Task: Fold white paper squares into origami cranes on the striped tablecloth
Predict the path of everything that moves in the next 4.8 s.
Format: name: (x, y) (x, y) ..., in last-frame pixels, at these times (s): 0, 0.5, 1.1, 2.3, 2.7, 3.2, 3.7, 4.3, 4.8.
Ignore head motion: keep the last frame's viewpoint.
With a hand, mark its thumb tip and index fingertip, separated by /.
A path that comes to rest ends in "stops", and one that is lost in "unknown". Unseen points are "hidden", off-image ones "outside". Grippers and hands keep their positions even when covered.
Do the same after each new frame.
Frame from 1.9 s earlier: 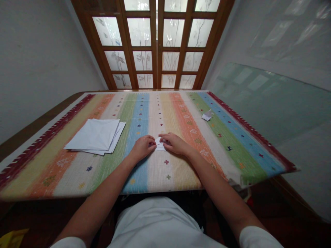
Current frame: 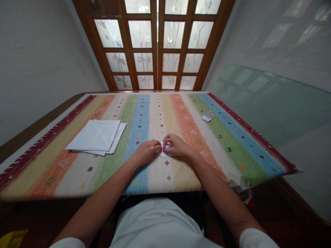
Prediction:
white origami paper crane: (164, 149) (168, 151) (171, 146) (160, 150) (161, 150) (163, 153) (162, 148) (162, 145) (161, 145)
left hand: (157, 150)/(161, 153) (157, 151)/(163, 153) (159, 145)/(161, 145) (159, 154)/(162, 141) (159, 150)/(160, 145) (160, 158)/(160, 156) (159, 152)/(161, 148) (157, 146)/(159, 146) (156, 146)/(158, 147)
right hand: (164, 150)/(163, 150) (165, 153)/(164, 151) (166, 133)/(163, 140) (164, 149)/(161, 150) (164, 148)/(163, 149) (164, 160)/(165, 157) (166, 151)/(165, 151) (166, 144)/(161, 142) (165, 145)/(163, 146)

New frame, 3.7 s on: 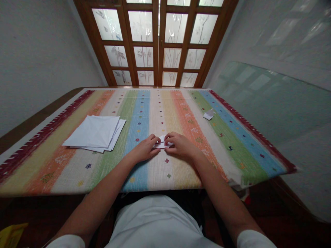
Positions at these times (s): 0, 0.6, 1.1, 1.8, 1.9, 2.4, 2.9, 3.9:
white origami paper crane: (162, 145) (162, 143) (161, 143) (163, 142) (164, 142) (164, 141) (164, 142) (168, 138)
left hand: (159, 150)/(160, 145) (156, 143)/(159, 144) (156, 143)/(158, 145) (158, 145)/(162, 147) (158, 146)/(163, 146) (160, 147)/(161, 147) (158, 141)/(160, 144) (161, 139)/(161, 139)
right hand: (166, 149)/(165, 149) (166, 142)/(161, 140) (165, 142)/(162, 143) (165, 143)/(164, 145) (165, 144)/(164, 145) (166, 144)/(165, 145) (166, 138)/(164, 140) (176, 125)/(169, 127)

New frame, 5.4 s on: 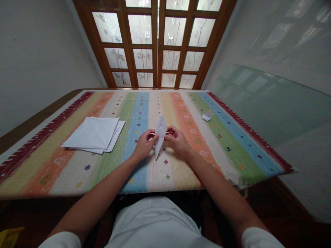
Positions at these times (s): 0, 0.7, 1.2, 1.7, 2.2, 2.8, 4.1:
right hand: (163, 137)/(164, 133) (163, 136)/(163, 135) (161, 136)/(162, 138) (162, 137)/(166, 134) (163, 140)/(161, 134) (160, 139)/(165, 134) (161, 144)/(160, 142)

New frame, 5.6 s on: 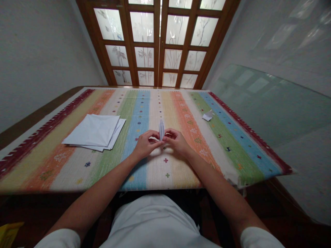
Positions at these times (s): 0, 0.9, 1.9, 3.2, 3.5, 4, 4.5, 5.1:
white origami paper crane: (161, 132) (160, 133) (162, 138) (162, 139) stops
left hand: (164, 141)/(160, 140) (164, 141)/(157, 128) (165, 147)/(161, 142) (162, 146)/(161, 145) stops
right hand: (161, 138)/(163, 136) (162, 138)/(168, 130) (166, 133)/(168, 134) (166, 136)/(167, 137) (166, 136)/(167, 136) (166, 135)/(166, 135) (166, 136)/(167, 135) (167, 136)/(177, 136)

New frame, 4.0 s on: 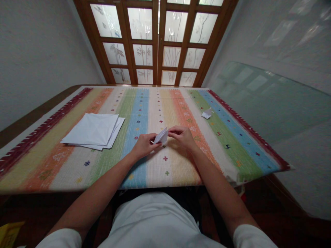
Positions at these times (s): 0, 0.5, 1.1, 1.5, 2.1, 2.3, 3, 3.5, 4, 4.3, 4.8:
left hand: (161, 144)/(160, 143) (161, 145)/(161, 143) (163, 146)/(161, 144) (158, 142)/(158, 138) (158, 133)/(156, 138) (155, 132)/(154, 136) (152, 134)/(148, 123) (154, 130)/(148, 131) (156, 134)/(155, 132) (159, 136)/(156, 136) (157, 135)/(151, 132)
right hand: (165, 133)/(166, 134) (165, 134)/(167, 133) (166, 134)/(176, 134) (163, 133)/(164, 131) (165, 131)/(164, 132) (164, 132)/(165, 132) (163, 134)/(165, 131) (166, 130)/(168, 130) (163, 134)/(164, 133) (164, 135)/(167, 133) (168, 130)/(167, 124)

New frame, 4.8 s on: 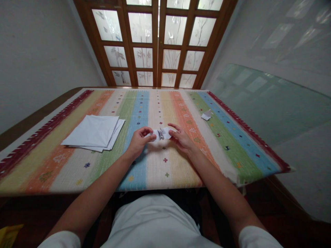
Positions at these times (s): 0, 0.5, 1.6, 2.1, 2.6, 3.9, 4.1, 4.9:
white origami paper crane: (161, 134) (160, 133) (162, 130) (173, 121) (217, 132) stops
white square paper sheet: (93, 130) (93, 130) (93, 130) (93, 130) (93, 130) (102, 126) (139, 120) (164, 131)
left hand: (157, 136)/(151, 133) (153, 133)/(148, 132) (147, 129)/(148, 126) (145, 122)/(149, 125) (145, 128)/(146, 128) (132, 126)/(123, 116) (153, 137)/(155, 126) (148, 132)/(152, 126)
right hand: (168, 131)/(167, 126) (171, 130)/(168, 128) (176, 128)/(175, 124) (184, 121)/(186, 120) (203, 120)/(208, 117) (179, 125)/(179, 123) (177, 129)/(178, 117) (174, 129)/(176, 131)

